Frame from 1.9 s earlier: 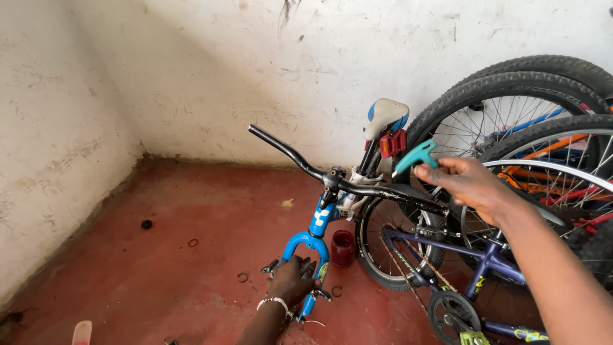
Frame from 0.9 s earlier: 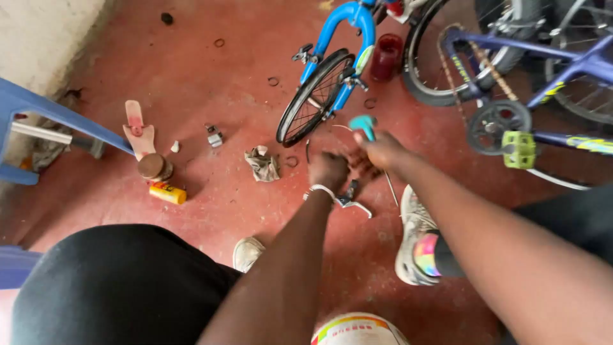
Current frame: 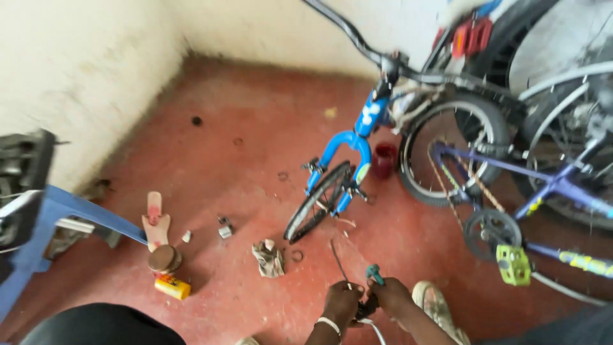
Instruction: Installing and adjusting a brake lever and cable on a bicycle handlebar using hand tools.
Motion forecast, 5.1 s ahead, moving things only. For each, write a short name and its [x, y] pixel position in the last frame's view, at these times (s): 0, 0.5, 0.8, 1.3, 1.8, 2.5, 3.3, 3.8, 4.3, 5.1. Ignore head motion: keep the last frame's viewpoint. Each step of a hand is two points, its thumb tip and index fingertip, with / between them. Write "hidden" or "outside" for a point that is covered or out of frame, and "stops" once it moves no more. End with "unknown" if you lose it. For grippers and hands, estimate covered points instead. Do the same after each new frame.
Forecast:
teal T-handle hex key: [375, 276] [427, 236] [464, 134] [371, 36] [370, 47] outside [358, 22] stops
black and silver brake lever with cable: [365, 310] [429, 309] [407, 241] [311, 94] [307, 89] [257, 24] outside outside outside [317, 15]
small blue bicycle with black handlebar: [371, 113] [371, 113] [371, 113] [371, 113] [371, 113] [371, 114] [368, 124] stops
left hand: [361, 292]/[361, 297] [402, 305]/[408, 314] [391, 258]/[410, 294] [312, 83]/[323, 73] [310, 67]/[309, 71] outside/[266, 5] outside outside outside outside
right hand: [368, 280]/[366, 298] [415, 249]/[427, 282] [456, 150]/[440, 159] [347, 51]/[326, 62] [360, 51]/[344, 47] [369, 5]/[380, 20] [352, 21]/[358, 11] [361, 41]/[359, 19] [365, 42]/[358, 23] [363, 35]/[361, 24]

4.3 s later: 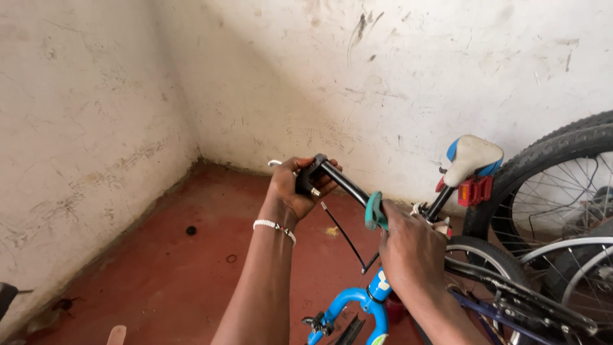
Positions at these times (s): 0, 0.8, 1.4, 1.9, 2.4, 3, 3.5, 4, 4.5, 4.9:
black and silver brake lever with cable: [307, 176] [332, 191] [331, 191] [331, 191] [333, 191] [339, 186] [333, 192] [339, 196] [341, 201] [344, 202]
left hand: [310, 161]/[325, 160] [350, 174]/[349, 178] [350, 176]/[349, 178] [349, 174]/[347, 178] [350, 175]/[347, 179] [354, 172]/[345, 176] [344, 176]/[344, 175] [352, 182]/[355, 180] [355, 187]/[358, 184] [360, 186]/[359, 187]
right hand: [385, 233]/[377, 214] [382, 226]/[380, 213] [380, 225]/[380, 221] [381, 225]/[380, 219] [380, 226]/[380, 220] [383, 226]/[380, 220] [382, 231]/[372, 221] [381, 225]/[375, 217] [378, 221]/[382, 220] [387, 225]/[383, 216]

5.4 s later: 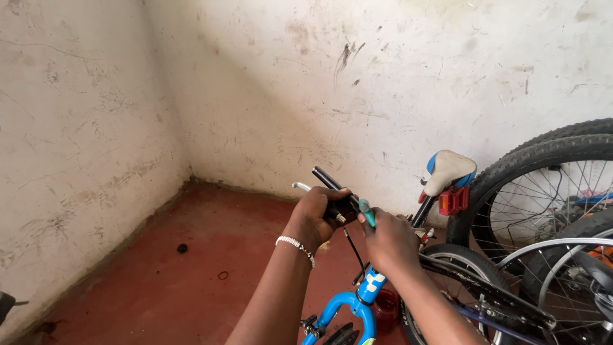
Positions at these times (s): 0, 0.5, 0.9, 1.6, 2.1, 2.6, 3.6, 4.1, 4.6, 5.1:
teal T-handle hex key: [367, 212] [403, 179] [395, 131] [388, 118] [363, 116] [360, 117] [367, 122] [358, 118] [366, 126] [359, 125]
left hand: [350, 185]/[345, 192] [328, 184]/[329, 197] [337, 190]/[338, 196] [337, 191]/[333, 194] [338, 192]/[333, 193] [338, 192]/[332, 192] [337, 189]/[332, 191] [337, 189]/[333, 192] [340, 189]/[336, 193] [338, 193]/[339, 193]
right hand: [366, 218]/[367, 224] [383, 175]/[391, 188] [377, 129]/[375, 143] [372, 121]/[369, 130] [353, 141]/[347, 140] [349, 150]/[344, 149] [338, 166]/[336, 156] [331, 168]/[342, 162] [353, 144]/[371, 121] [376, 123]/[377, 106]

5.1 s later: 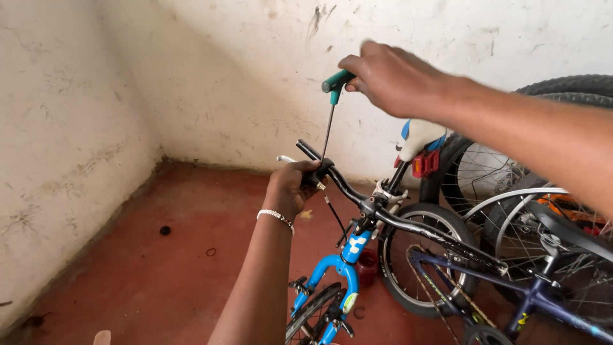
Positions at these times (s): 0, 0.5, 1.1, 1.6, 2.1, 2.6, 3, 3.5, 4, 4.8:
teal T-handle hex key: [335, 96] [334, 85] [337, 85] [344, 86] [336, 92] [340, 91] [339, 92] [337, 95] [331, 100] [413, 215]
left hand: [318, 163]/[319, 163] [321, 157]/[320, 162] [315, 162]/[311, 160] [299, 145]/[329, 159] [309, 153]/[319, 161] [306, 151]/[319, 160] [307, 152]/[318, 161] [310, 151]/[318, 159] [311, 151]/[322, 160] [335, 212]/[335, 211]
right hand: [351, 93]/[352, 75] [330, 72]/[331, 81] [326, 59]/[335, 52] [361, 82]/[334, 67] [324, 65]/[361, 96] [382, 52]/[327, 70] [363, 85]/[331, 78] [326, 89]/[354, 82] [315, 82]/[354, 89] [392, 185]/[375, 205]

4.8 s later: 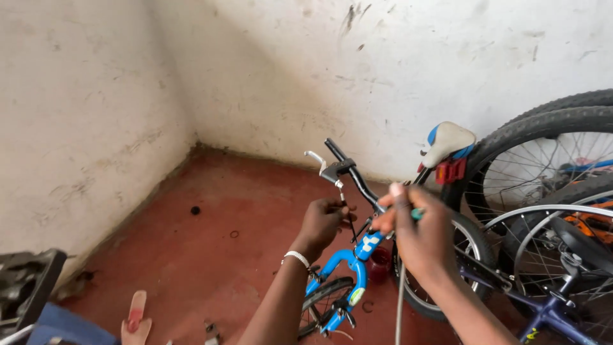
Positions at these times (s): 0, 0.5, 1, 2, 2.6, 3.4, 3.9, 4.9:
teal T-handle hex key: [414, 216] [385, 242] [388, 223] [392, 213] [388, 210] [389, 236] [412, 290] [411, 286]
black and silver brake lever with cable: [332, 171] [335, 170] [334, 169] [337, 171] [335, 170] [336, 173] [336, 180] [338, 182]
left hand: [349, 207]/[349, 207] [355, 204]/[359, 198] [338, 173]/[335, 185] [323, 161]/[333, 159] [321, 163]/[330, 158] [340, 208]/[347, 214] [368, 308]/[363, 295] [381, 279]/[382, 283]
right hand: [397, 188]/[382, 204] [369, 227]/[369, 223] [372, 214]/[369, 213] [383, 205]/[379, 201] [376, 200]/[372, 198] [376, 236]/[377, 228] [377, 272]/[376, 260] [380, 257]/[378, 252]

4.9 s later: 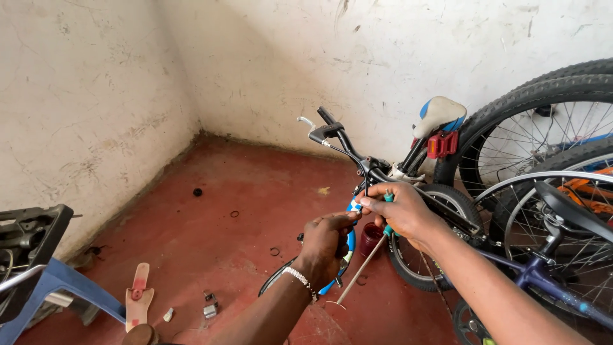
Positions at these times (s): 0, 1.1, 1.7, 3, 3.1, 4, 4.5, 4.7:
small blue bicycle with black handlebar: [355, 206] [355, 206] [355, 206] [366, 194] [367, 194] [366, 197] [359, 198] [361, 199]
left hand: [356, 215]/[357, 219] [357, 213]/[354, 212] [361, 217]/[360, 212] [357, 189]/[352, 187] [356, 189]/[353, 186] [358, 189]/[359, 188] [366, 201]/[360, 187] [373, 211]/[364, 184]
right hand: [359, 200]/[358, 197] [348, 205]/[350, 204] [355, 207]/[360, 200] [373, 213]/[377, 216] [373, 212]/[376, 213] [378, 217]/[374, 211] [371, 210]/[371, 202] [371, 208]/[368, 205]

